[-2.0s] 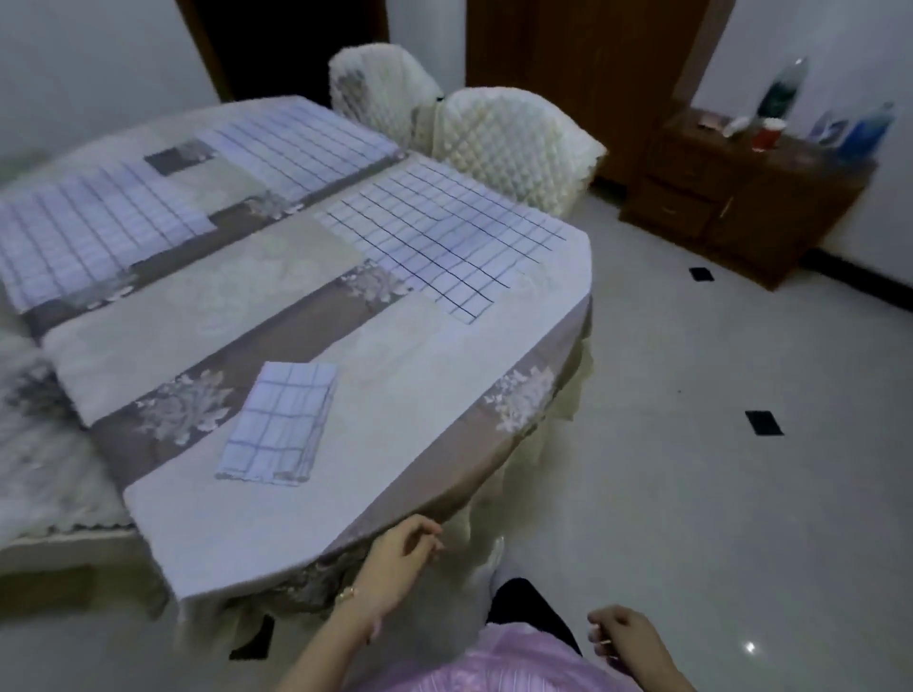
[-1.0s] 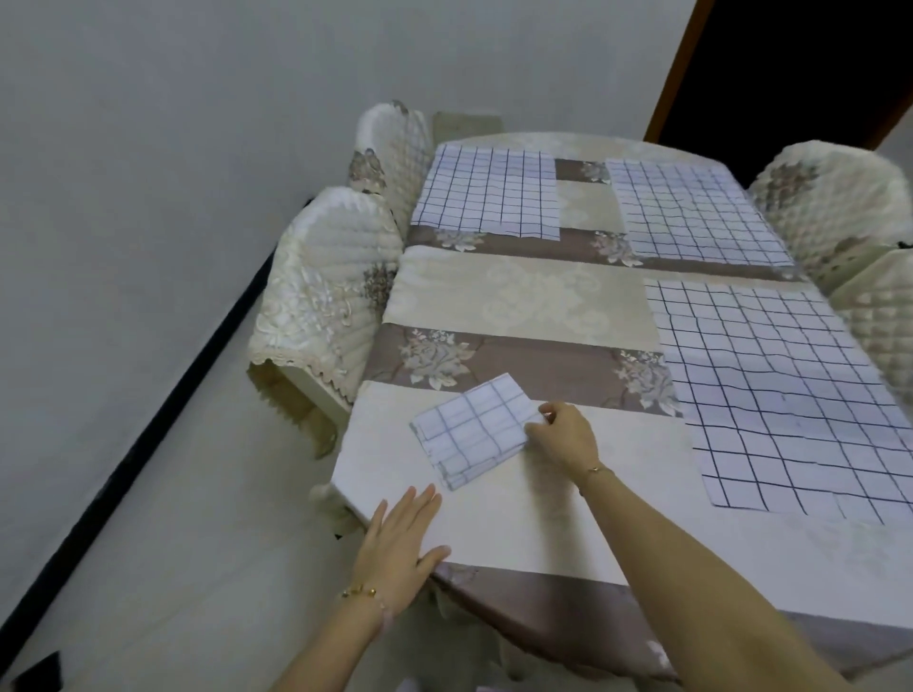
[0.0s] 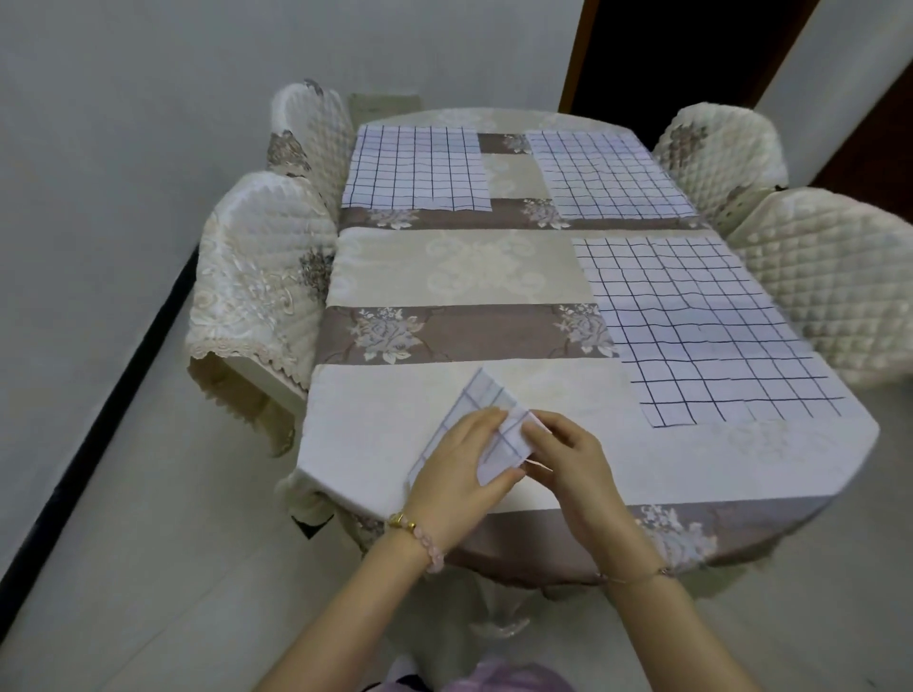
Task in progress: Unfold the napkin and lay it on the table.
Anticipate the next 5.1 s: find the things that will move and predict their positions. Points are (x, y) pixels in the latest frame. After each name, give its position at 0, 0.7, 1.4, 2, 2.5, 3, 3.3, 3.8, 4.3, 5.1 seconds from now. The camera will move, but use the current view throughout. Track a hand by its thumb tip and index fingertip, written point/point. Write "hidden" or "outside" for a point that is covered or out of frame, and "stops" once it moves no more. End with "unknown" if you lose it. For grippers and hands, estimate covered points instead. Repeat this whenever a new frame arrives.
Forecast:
white checkered napkin: (478, 428) (504, 457) (498, 471) (496, 476) (502, 461) (485, 476) (485, 471) (493, 470) (482, 442) (488, 472)
left hand: (524, 459)/(508, 402) (460, 456)/(468, 458) (499, 425)/(509, 419) (441, 417)/(452, 432) (432, 467)/(444, 460) (453, 451)/(450, 445) (448, 413)/(471, 415) (448, 420)/(457, 411) (330, 361)/(337, 361) (454, 494)/(443, 494)
right hand: (527, 426)/(511, 417) (566, 411)/(543, 404) (509, 436)/(489, 412) (542, 425)/(542, 442) (583, 411)/(582, 437) (500, 447)/(502, 413) (468, 448)/(470, 420) (495, 406)/(484, 412) (609, 357)/(604, 366) (597, 430)/(595, 429)

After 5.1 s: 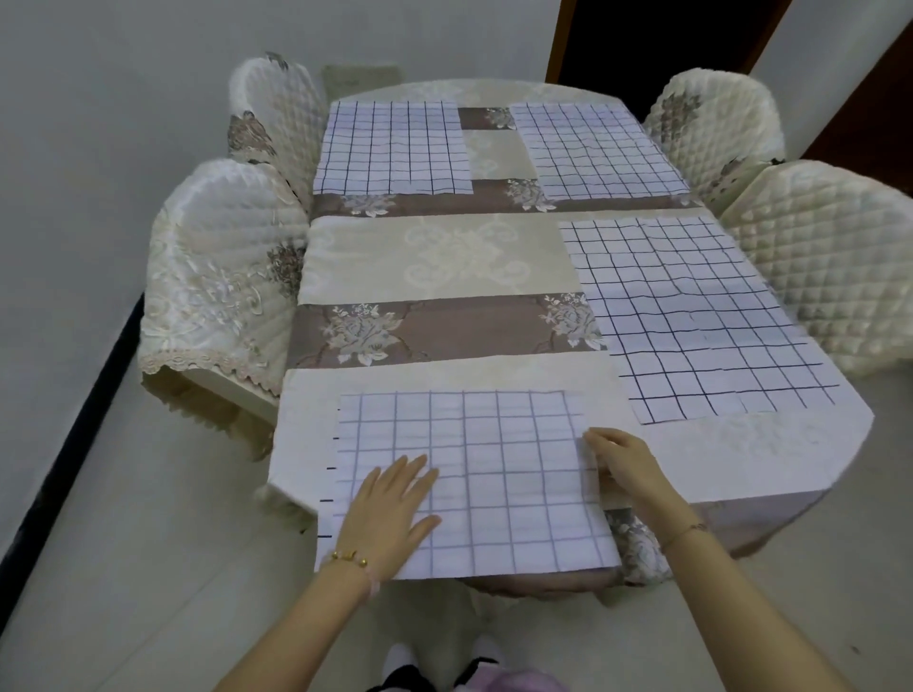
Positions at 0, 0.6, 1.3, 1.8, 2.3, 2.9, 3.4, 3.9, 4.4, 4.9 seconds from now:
white checkered napkin: (468, 482) (455, 488) (454, 444) (440, 508) (459, 510) (424, 535) (217, 624) outside (27, 285) (192, 198)
left hand: (434, 506)/(424, 502) (555, 559)/(527, 480) (292, 352)/(290, 366) (269, 410)/(255, 427) (285, 494)/(281, 482) (194, 543)/(200, 538) outside outside outside (106, 84)/(119, 85)
right hand: (583, 432)/(581, 431) (572, 519)/(566, 521) (656, 404)/(632, 398) (592, 382)/(601, 399) (623, 420)/(632, 416) (580, 455)/(577, 464) (381, 432)/(373, 432) (158, 338)/(133, 345) (207, 204)/(218, 214) (340, 170)/(363, 174)

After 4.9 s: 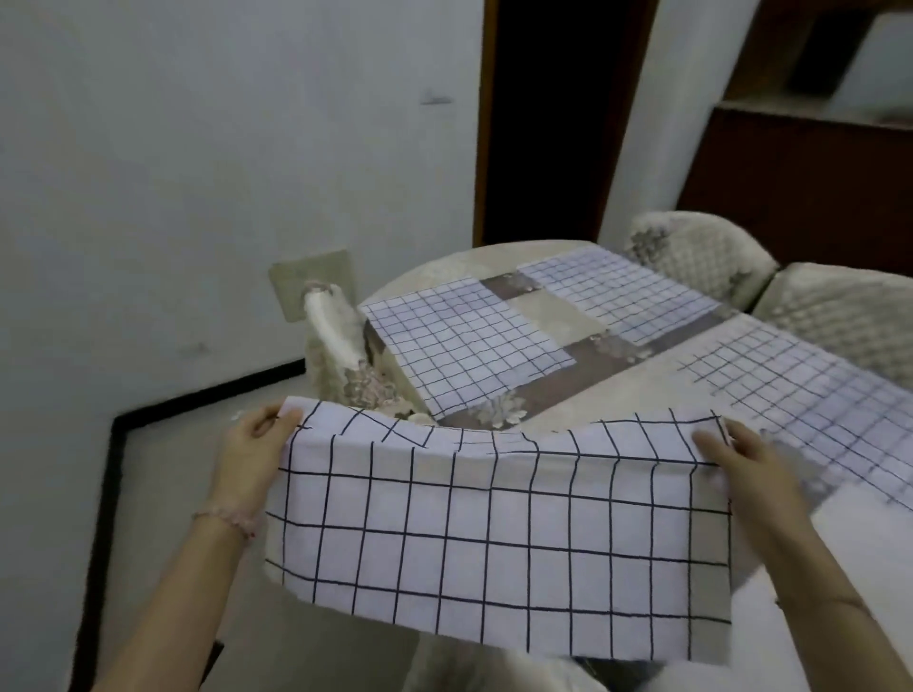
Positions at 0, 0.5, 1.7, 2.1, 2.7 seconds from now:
white checkered napkin: (496, 521) (570, 410) (617, 505) (649, 524) (647, 522)
left hand: (300, 409)/(309, 403) (486, 297)/(486, 291) (530, 404)/(534, 397) (552, 418)/(554, 409) (580, 458)/(602, 429)
right hand: (694, 428)/(693, 419) (796, 478)/(838, 451) (776, 658)/(805, 659) (833, 691)/outside (697, 626)/(711, 628)

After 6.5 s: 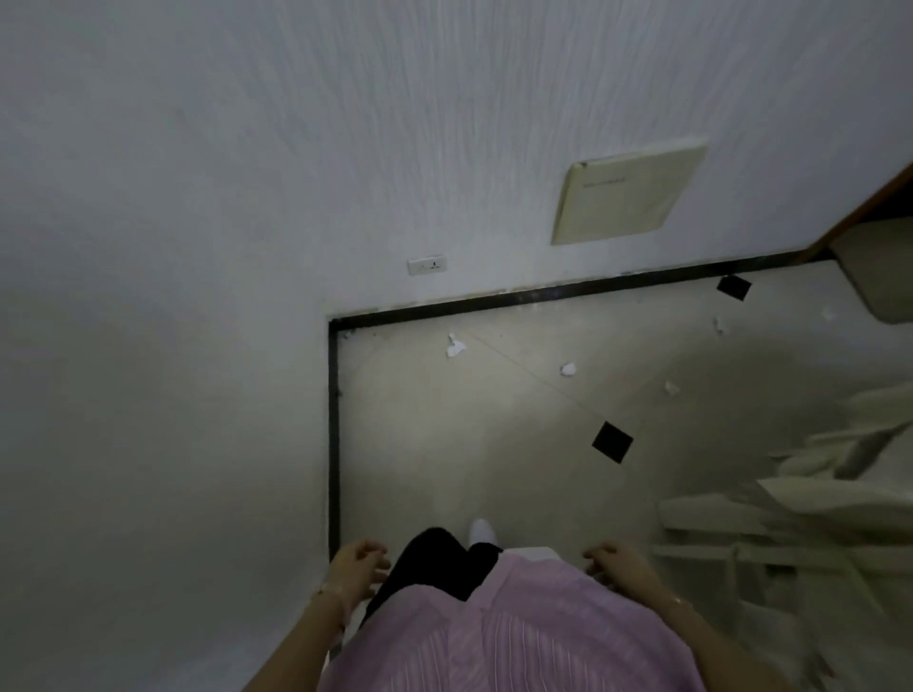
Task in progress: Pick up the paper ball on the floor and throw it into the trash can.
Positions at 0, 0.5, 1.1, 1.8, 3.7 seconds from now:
left hand: (377, 561)/(387, 563) (363, 404)/(369, 410) (456, 339)/(458, 340) (454, 352)/(454, 351) unknown
right hand: (596, 554)/(589, 561) (571, 375)/(559, 378) (557, 369)/(555, 367) (558, 368)/(558, 368) unknown

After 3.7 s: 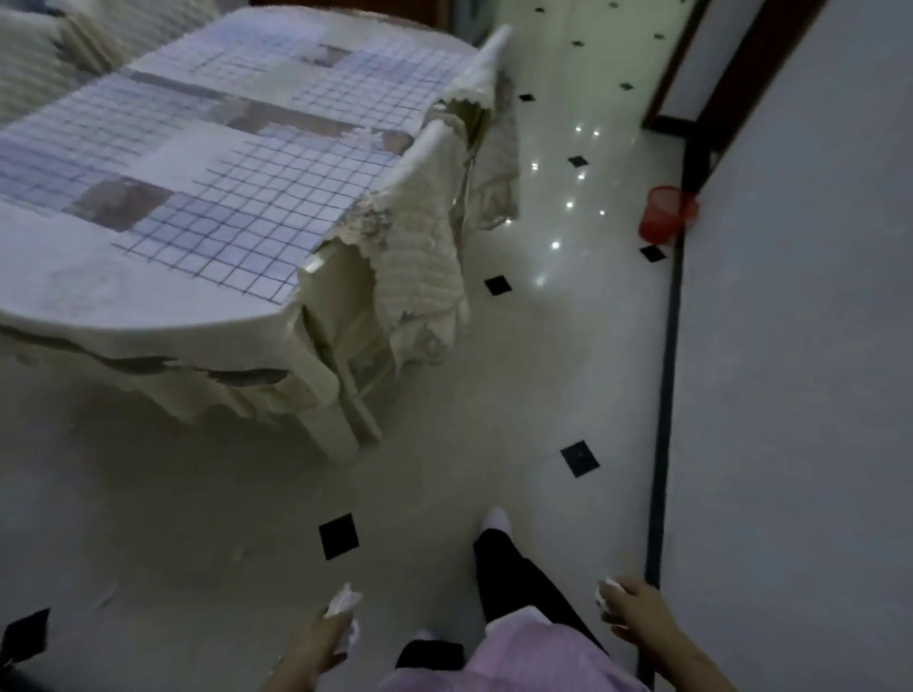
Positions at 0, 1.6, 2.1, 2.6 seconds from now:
crumpled white paper ball: hidden (619, 164) (618, 144) (661, 108)
crumpled white paper ball: hidden (718, 246) (744, 137) (754, 102)

